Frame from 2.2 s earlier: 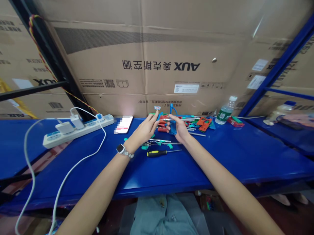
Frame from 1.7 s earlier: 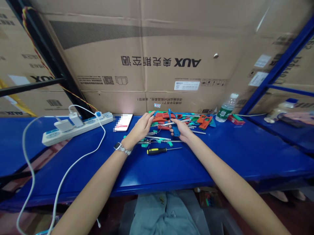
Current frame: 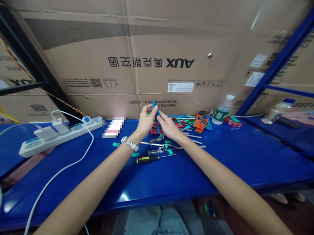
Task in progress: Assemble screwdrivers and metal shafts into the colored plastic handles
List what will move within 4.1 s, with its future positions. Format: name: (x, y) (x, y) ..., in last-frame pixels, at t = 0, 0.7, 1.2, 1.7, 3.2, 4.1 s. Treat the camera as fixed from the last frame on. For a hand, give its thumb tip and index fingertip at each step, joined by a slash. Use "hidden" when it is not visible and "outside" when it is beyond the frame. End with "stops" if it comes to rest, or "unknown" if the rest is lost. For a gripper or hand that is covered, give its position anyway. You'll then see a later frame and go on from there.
black and yellow screwdriver: (150, 159) (150, 159) (150, 159) (150, 159) (157, 135) (163, 133)
red long-nozzle lighter: hidden hidden hidden hidden (147, 152) (155, 148)
blue plastic handle half: (155, 110) (180, 111) (197, 116) hidden hidden hidden
blue plastic handle half: (158, 118) (183, 114) (199, 116) hidden hidden hidden
left hand: (156, 106)/(154, 105) (181, 103)/(174, 100) (169, 117)/(169, 118) (163, 119)/(164, 118) (136, 160)/(140, 150) (150, 150)/(152, 145)
right hand: (156, 116)/(150, 111) (181, 121)/(181, 112) (197, 118)/(201, 113) (181, 120)/(182, 114) (153, 138)/(154, 134) (157, 137)/(158, 134)

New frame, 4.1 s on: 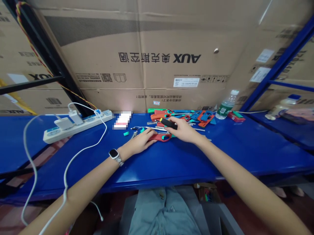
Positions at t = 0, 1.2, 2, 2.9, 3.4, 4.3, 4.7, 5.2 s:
black and yellow screwdriver: (170, 124) (152, 120) (152, 120) (151, 118) (149, 120) (154, 120) (150, 118) (151, 118)
red long-nozzle lighter: (162, 138) (157, 141) (160, 141) (154, 144) stops
left hand: (157, 140)/(159, 136) (156, 144)/(155, 139) (157, 145)/(156, 140) (157, 115)/(148, 115) (157, 116)/(151, 118) (151, 114)/(158, 111) (156, 117)/(153, 113) (156, 117)/(150, 114)
right hand: (164, 128)/(165, 126) (143, 125)/(146, 123) (148, 127)/(151, 121) (143, 126)/(152, 125) (144, 130)/(148, 127) (145, 128)/(150, 128) (144, 127)/(150, 126) (144, 126)/(150, 125)

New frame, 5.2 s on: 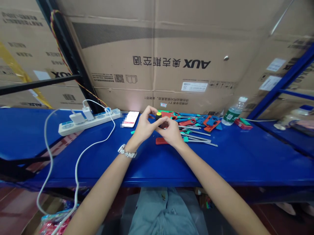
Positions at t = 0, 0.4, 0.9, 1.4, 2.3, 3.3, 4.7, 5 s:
black and yellow screwdriver: (159, 118) (160, 120) (160, 120) (160, 121) (160, 119) (161, 120) (173, 118) (174, 118)
left hand: (165, 117)/(159, 115) (162, 117)/(162, 114) (162, 117)/(162, 115) (161, 117)/(162, 115) (159, 114)/(164, 114) (158, 114)/(161, 113) (161, 139)/(159, 137) (158, 139)/(160, 136)
right hand: (152, 126)/(158, 125) (153, 128)/(154, 127) (154, 127)/(155, 129) (153, 128)/(154, 128) (154, 127)/(154, 128) (154, 127)/(155, 128) (166, 119)/(167, 122) (167, 119)/(168, 121)

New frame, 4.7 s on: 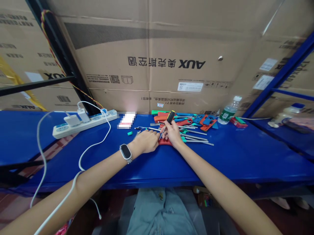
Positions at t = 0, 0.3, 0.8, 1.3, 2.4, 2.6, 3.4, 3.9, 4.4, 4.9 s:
black and yellow screwdriver: (170, 119) (170, 119) (171, 119) (170, 119) (169, 119) (170, 119) (179, 111) (173, 118) (161, 134) (161, 134)
red long-nozzle lighter: (167, 142) (167, 142) (167, 142) (167, 142) (167, 142) (167, 142) (167, 142) (161, 125) (153, 124) (157, 124)
left hand: (157, 140)/(156, 138) (155, 139)/(157, 137) (156, 140)/(155, 139) (156, 140)/(155, 140) (157, 139)/(154, 141) (153, 130)/(150, 135) (165, 142)/(162, 136) (157, 129)/(153, 128) (152, 127)/(147, 124) (156, 128)/(152, 126)
right hand: (163, 120)/(164, 122) (164, 120)/(165, 122) (164, 120)/(165, 122) (163, 120)/(164, 122) (163, 121)/(164, 123) (164, 120)/(165, 122) (172, 111)/(175, 117) (170, 123)/(172, 124) (160, 138)/(163, 136) (160, 127)/(160, 127)

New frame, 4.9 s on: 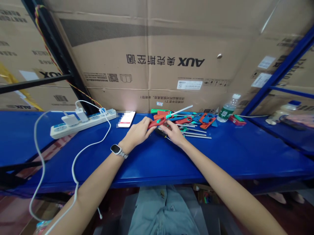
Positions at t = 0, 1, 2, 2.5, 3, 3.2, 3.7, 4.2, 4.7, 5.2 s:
red long-nozzle lighter: (158, 122) (162, 139) (159, 140) (161, 141) (162, 140) (162, 142) (161, 141) (163, 140) (164, 141) (160, 145)
left hand: (156, 127)/(152, 125) (155, 118)/(156, 121) (150, 114)/(152, 119) (151, 114)/(153, 119) (150, 114)/(153, 118) (152, 115)/(153, 120) (153, 115)/(153, 119) (155, 117)/(157, 122) (150, 112)/(148, 117) (141, 105)/(143, 111)
right hand: (160, 125)/(160, 126) (149, 125)/(155, 130) (147, 124)/(148, 133) (148, 123)/(149, 131) (148, 125)/(151, 133) (146, 124)/(150, 133) (148, 124)/(151, 132) (151, 118)/(153, 130) (152, 123)/(149, 130) (146, 126)/(147, 134)

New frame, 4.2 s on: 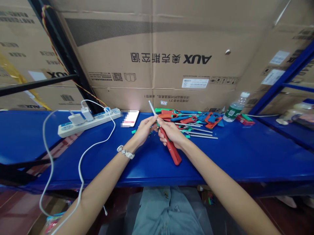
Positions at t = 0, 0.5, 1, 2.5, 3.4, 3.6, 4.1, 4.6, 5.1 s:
red long-nozzle lighter: (167, 140) (169, 141) (165, 146) (164, 133) (161, 127) (161, 127) (160, 127) (161, 126) (164, 127)
left hand: (160, 117)/(161, 122) (154, 111)/(152, 116) (145, 104)/(147, 111) (164, 126)/(160, 127) (161, 130)/(159, 131) (161, 131)/(159, 131) (163, 132)/(162, 130) (161, 127)/(162, 133) (166, 130)/(165, 131)
right hand: (155, 118)/(158, 130) (156, 122)/(153, 129) (150, 126)/(151, 134) (166, 119)/(168, 118) (164, 125)/(160, 123) (164, 124)/(160, 123) (159, 132)/(159, 121) (162, 128)/(161, 123) (165, 127)/(164, 124)

